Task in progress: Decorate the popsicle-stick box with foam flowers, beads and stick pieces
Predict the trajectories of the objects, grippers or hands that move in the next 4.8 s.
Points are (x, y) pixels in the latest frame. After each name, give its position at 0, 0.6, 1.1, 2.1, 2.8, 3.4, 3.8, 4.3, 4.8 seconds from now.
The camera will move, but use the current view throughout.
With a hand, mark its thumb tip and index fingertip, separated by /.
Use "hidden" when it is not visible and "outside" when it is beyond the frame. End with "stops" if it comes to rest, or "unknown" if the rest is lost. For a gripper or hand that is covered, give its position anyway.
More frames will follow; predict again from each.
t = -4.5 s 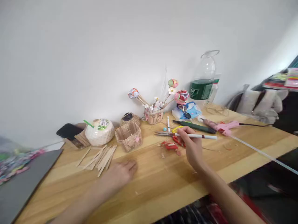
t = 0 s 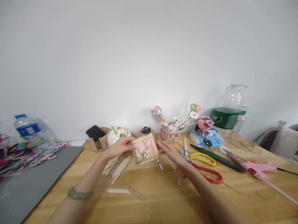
decorated popsicle-stick box: (145, 149) (147, 145) (149, 141) (149, 142) (147, 138) (147, 141) (148, 139) stops
left hand: (138, 147)/(141, 147) (138, 140)/(138, 129) (142, 144)/(144, 133) (148, 159)/(142, 130) (155, 151)/(129, 132) (157, 154)/(130, 133) (155, 152)/(133, 133) (154, 152)/(131, 131) (149, 151)/(134, 131)
right hand: (157, 144)/(152, 145) (153, 158)/(155, 138) (154, 153)/(157, 137) (154, 152)/(156, 135) (155, 152)/(152, 152) (157, 153)/(154, 158) (171, 142)/(171, 144) (152, 153)/(154, 163) (174, 136)/(169, 143)

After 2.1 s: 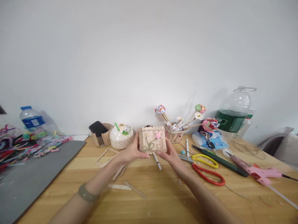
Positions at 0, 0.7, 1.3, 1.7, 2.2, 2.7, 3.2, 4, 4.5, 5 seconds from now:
decorated popsicle-stick box: (153, 140) (150, 137) (150, 139) (152, 137) (151, 137) (150, 136) (146, 133) (148, 130) (149, 133) (149, 135)
left hand: (151, 157)/(146, 129) (158, 149)/(132, 130) (160, 153)/(133, 130) (158, 150)/(136, 131) (157, 151)/(134, 129) (152, 149)/(137, 128) (146, 144)/(138, 127) (144, 143)/(140, 125) (147, 146)/(140, 125) (150, 149)/(139, 126)
right hand: (157, 151)/(160, 133) (158, 150)/(155, 151) (160, 152)/(157, 156) (175, 141)/(175, 144) (155, 152)/(157, 161) (179, 136)/(172, 142) (195, 130)/(190, 132) (186, 137)/(183, 136) (159, 147)/(164, 145) (157, 148)/(160, 158)

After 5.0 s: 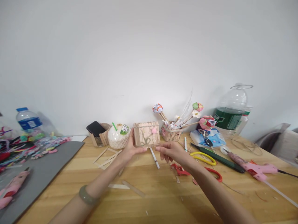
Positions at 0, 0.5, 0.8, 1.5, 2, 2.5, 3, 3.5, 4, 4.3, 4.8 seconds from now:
decorated popsicle-stick box: (146, 134) (146, 135) (146, 134) (148, 137) (146, 136) (145, 136) (149, 137) (154, 139) (150, 144) (147, 141) (145, 138)
left hand: (147, 148)/(137, 126) (147, 147)/(138, 128) (146, 145)/(138, 129) (148, 150)/(139, 131) (150, 150)/(135, 130) (152, 152)/(132, 130) (136, 139)/(147, 137) (140, 139)/(145, 137) (149, 152)/(146, 136) (147, 147)/(143, 135) (144, 143)/(142, 136)
right hand: (154, 147)/(157, 157) (165, 136)/(161, 142) (161, 143)/(160, 139) (163, 143)/(163, 148) (155, 146)/(157, 154) (154, 147)/(159, 156) (155, 154)/(159, 134) (155, 152)/(169, 128) (160, 145)/(164, 129) (165, 141)/(164, 148) (194, 129)/(189, 125)

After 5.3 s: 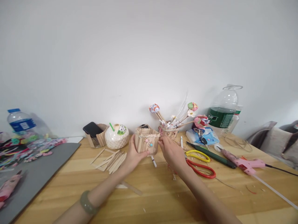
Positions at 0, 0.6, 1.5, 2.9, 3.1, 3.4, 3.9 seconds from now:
left hand: (149, 150)/(136, 134) (150, 152)/(137, 135) (151, 152)/(139, 137) (144, 145)/(138, 137) stops
right hand: (160, 142)/(159, 143) (161, 143)/(160, 147) (159, 142)/(159, 145) (175, 146)/(175, 148) (173, 139)/(177, 143) (170, 131)/(173, 133) (154, 156)/(154, 127)

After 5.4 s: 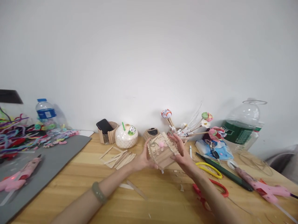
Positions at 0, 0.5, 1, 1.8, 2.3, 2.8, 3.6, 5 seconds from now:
decorated popsicle-stick box: (162, 150) (156, 146) (163, 139) (169, 143) (177, 147) (168, 150) (165, 154) (163, 155)
white marker with dark band: (162, 171) (162, 171) (162, 171) (162, 171) (159, 162) (146, 158) hidden hidden
right hand: (171, 153)/(173, 134) (179, 141)/(168, 138) (193, 139)/(174, 139) (186, 143)/(179, 142) (189, 143)/(186, 146) (178, 148)/(173, 151) (172, 154)/(169, 148) (176, 162)/(164, 151)

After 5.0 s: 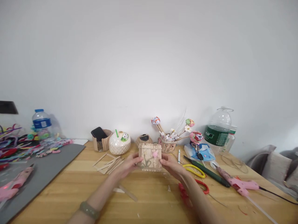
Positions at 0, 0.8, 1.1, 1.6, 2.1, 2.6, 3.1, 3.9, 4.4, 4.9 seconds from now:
decorated popsicle-stick box: (150, 157) (148, 164) (148, 162) (148, 161) (151, 153) (153, 151) (156, 146) (153, 149) stops
left hand: (143, 158)/(146, 155) (141, 169)/(144, 158) (141, 165)/(145, 156) (143, 163)/(146, 156) (146, 156)/(147, 151) (147, 151)/(149, 152) (140, 141)/(140, 136) (143, 142)/(145, 142) stops
right hand: (160, 161)/(151, 153) (158, 175)/(150, 159) (156, 169)/(150, 158) (158, 165)/(151, 157) (150, 163)/(158, 150) (160, 153)/(163, 145) (163, 150)/(157, 144) (161, 153)/(155, 145) stops

